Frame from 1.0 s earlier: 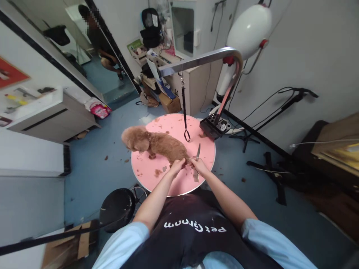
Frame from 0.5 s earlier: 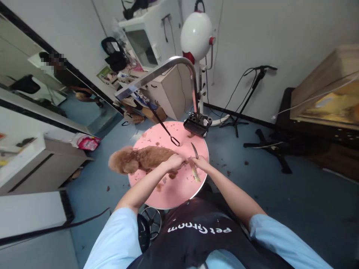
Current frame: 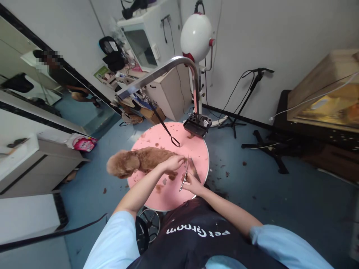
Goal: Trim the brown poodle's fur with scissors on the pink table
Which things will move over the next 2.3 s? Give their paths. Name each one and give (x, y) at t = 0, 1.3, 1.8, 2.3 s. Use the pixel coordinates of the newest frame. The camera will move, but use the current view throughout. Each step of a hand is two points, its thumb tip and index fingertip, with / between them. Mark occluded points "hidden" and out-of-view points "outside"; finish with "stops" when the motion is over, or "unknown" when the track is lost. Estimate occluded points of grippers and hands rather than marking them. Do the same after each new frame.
brown poodle: (148, 159) (150, 158) (157, 158) (163, 159)
curved grooming scissors: (184, 179) (193, 171) (215, 152) (177, 205)
metal grooming comb: (192, 167) hidden (218, 147) (187, 193)
left hand: (183, 162)/(185, 163) (157, 172)/(159, 177) unknown
right hand: (181, 187)/(182, 179) (194, 175)/(198, 175) (216, 156)/(219, 159) (180, 204)/(181, 195)

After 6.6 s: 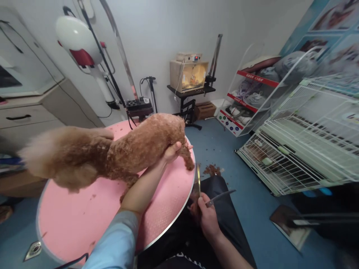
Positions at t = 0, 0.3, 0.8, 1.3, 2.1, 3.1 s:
brown poodle: (128, 151) (125, 151) (116, 151) (115, 150) (116, 150) (114, 151)
curved grooming scissors: (213, 200) (217, 188) (196, 181) (195, 188) (193, 190) (192, 193)
metal grooming comb: (199, 181) (200, 174) (183, 181) (174, 179) stops
left hand: (178, 143)/(184, 143) (176, 141)/(183, 142) (169, 129)/(176, 138) (165, 124)/(174, 134) (161, 124)/(172, 135) (159, 125)/(171, 133)
right hand: (197, 192)/(192, 195) (202, 182)/(196, 182) (188, 177)/(185, 182) (193, 201)/(191, 195) (194, 201)/(191, 198) (190, 206)/(186, 194)

